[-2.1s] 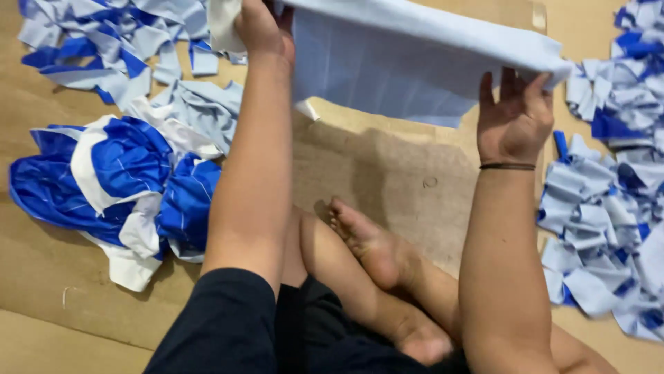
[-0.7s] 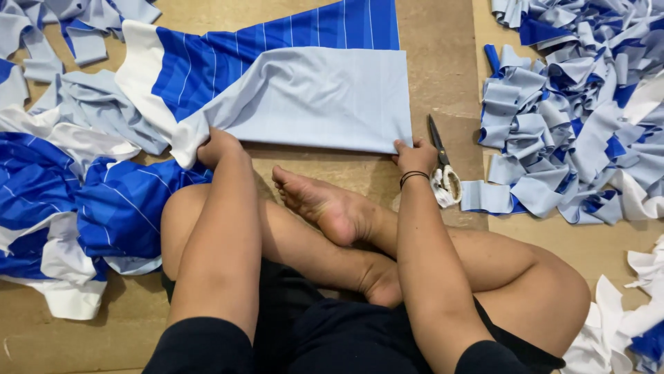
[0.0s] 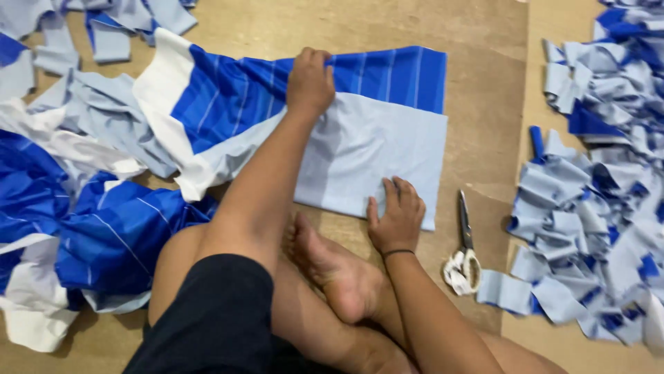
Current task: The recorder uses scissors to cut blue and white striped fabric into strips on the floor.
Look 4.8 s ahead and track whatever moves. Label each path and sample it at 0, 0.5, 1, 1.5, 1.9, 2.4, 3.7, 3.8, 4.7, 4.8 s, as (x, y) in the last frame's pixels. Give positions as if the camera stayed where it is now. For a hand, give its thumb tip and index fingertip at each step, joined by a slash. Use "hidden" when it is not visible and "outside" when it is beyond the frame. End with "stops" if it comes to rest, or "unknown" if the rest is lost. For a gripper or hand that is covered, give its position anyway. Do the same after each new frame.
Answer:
blue and white striped fabric panel: (332, 125) (316, 126) (315, 124) (321, 114) (321, 121) (314, 127) (299, 119) (297, 118) (313, 128) (313, 128)
left hand: (328, 73)/(327, 61) (327, 81)/(324, 75) (324, 88)/(322, 75) unknown
right hand: (372, 203)/(387, 183) (376, 205)/(389, 184) (378, 205)/(391, 183) (379, 203)/(392, 182) (377, 204)/(393, 184) (376, 202)/(407, 177) (405, 92)/(438, 58) (393, 137)/(420, 99) (405, 230)/(428, 206) (405, 231)/(428, 206)

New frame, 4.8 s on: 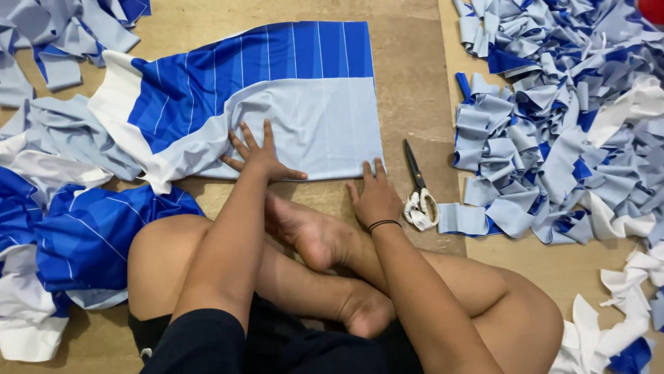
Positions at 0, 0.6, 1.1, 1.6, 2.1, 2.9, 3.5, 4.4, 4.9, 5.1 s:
blue and white striped fabric panel: (251, 102) (251, 102) (254, 101) (265, 101) (303, 98) (241, 66) (253, 82) (236, 82) (245, 79) (250, 81)
left hand: (307, 179)/(265, 118) (296, 165)/(253, 121) (222, 152)/(221, 163) (125, 118)/(142, 105) outside (186, 125)/(182, 127) (125, 120)/(132, 131) (223, 127)/(231, 144) (224, 147)/(227, 148) (219, 139)/(225, 140)
right hand: (350, 185)/(367, 160) (366, 162)/(382, 157) (372, 163)/(384, 167) (420, 117)/(433, 109) (424, 21)/(427, 11) (370, 129)/(381, 121) (365, 152)/(371, 144) (357, 154)/(369, 150) (373, 149)/(384, 158) (383, 144)/(387, 149)

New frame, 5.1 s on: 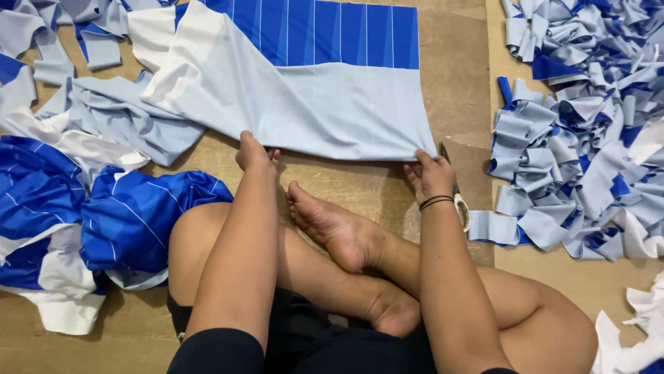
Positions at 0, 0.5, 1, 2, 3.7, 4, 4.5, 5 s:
blue and white striped fabric panel: (290, 78) (293, 90) (293, 101) (305, 102) outside (303, 62) (303, 82) (311, 85)
left hand: (254, 134)/(259, 135) (259, 142)/(258, 154) (257, 154)/(256, 164) (251, 160)/(251, 166) unknown
right hand: (419, 150)/(422, 154) (412, 160)/(412, 162) (414, 168)/(413, 169) (418, 167)/(416, 170) outside (429, 109)/(425, 113) (406, 149)/(406, 162) (408, 158)/(409, 173)

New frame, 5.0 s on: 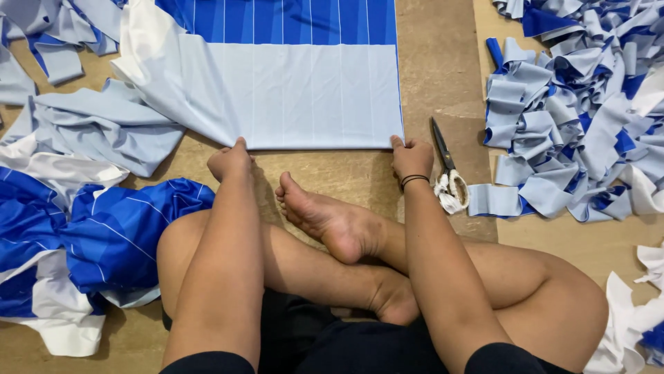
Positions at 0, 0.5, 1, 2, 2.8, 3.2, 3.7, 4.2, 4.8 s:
blue and white striped fabric panel: (270, 68) (292, 124) stops
scissors with cloth-wrapped white handles: (449, 168) (446, 159) (467, 171) (434, 195) (420, 193) (414, 195) (417, 194) (416, 191) (417, 167)
left hand: (241, 138)/(240, 150) (318, 134)/(296, 115) (372, 171)/(366, 147) (385, 150)/(380, 120) (394, 150)/(383, 115) (395, 155)/(385, 118) (397, 159)/(385, 118) (397, 167)/(386, 119) (394, 171)/(387, 119)
right hand: (393, 135)/(395, 151) (410, 178)/(437, 173) (460, 196)/(473, 195) (430, 209)/(437, 223) (415, 207)/(418, 220) (403, 209)/(408, 222) (401, 209)/(410, 223) (400, 205)/(411, 221) (401, 175)/(409, 193)

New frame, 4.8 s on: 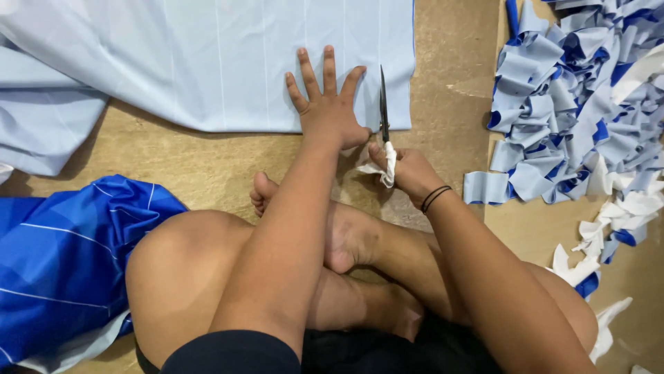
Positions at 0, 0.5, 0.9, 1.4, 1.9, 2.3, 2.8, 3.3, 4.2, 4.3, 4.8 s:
scissors with cloth-wrapped white handles: (386, 135) (387, 108) (389, 90) (388, 73) (389, 56) (390, 35) outside outside outside outside (471, 70)
narrow blue fabric strip: hidden hidden hidden hidden hidden hidden hidden hidden outside outside (509, 42)
right hand: (371, 147)/(374, 167) (371, 126)/(374, 145) (371, 107)/(378, 131) (366, 89)/(381, 111) (370, 64)/(380, 87) (371, 41)/(385, 65) outside/(382, 24) outside outside outside (453, 66)/(448, 87)

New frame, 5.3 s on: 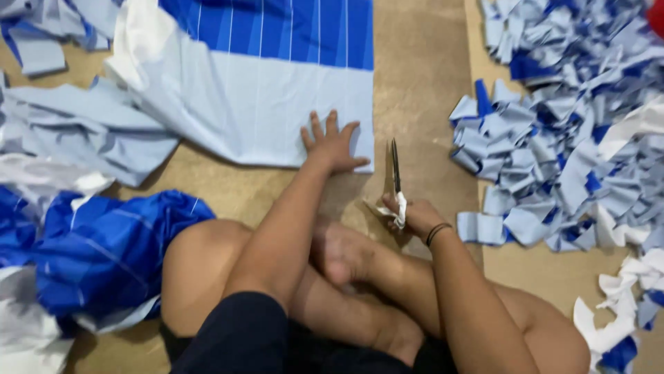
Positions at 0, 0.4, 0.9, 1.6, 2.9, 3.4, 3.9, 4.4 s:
blue and white striped fabric panel: (254, 75) (254, 75) (254, 75) (254, 75) (435, 98) (374, 1) (264, 79) (258, 62)
scissors with cloth-wrapped white handles: (397, 189) (386, 201) (442, 177) (472, 188) stops
left hand: (366, 166)/(357, 123) (350, 152)/(352, 120) (346, 165)/(350, 126) (352, 159)/(350, 121) outside unknown
right hand: (387, 195)/(388, 214) (373, 214)/(383, 229) (448, 202)/(455, 200) (373, 165)/(385, 169) outside outside (396, 145)/(397, 141) (397, 122)/(406, 119)

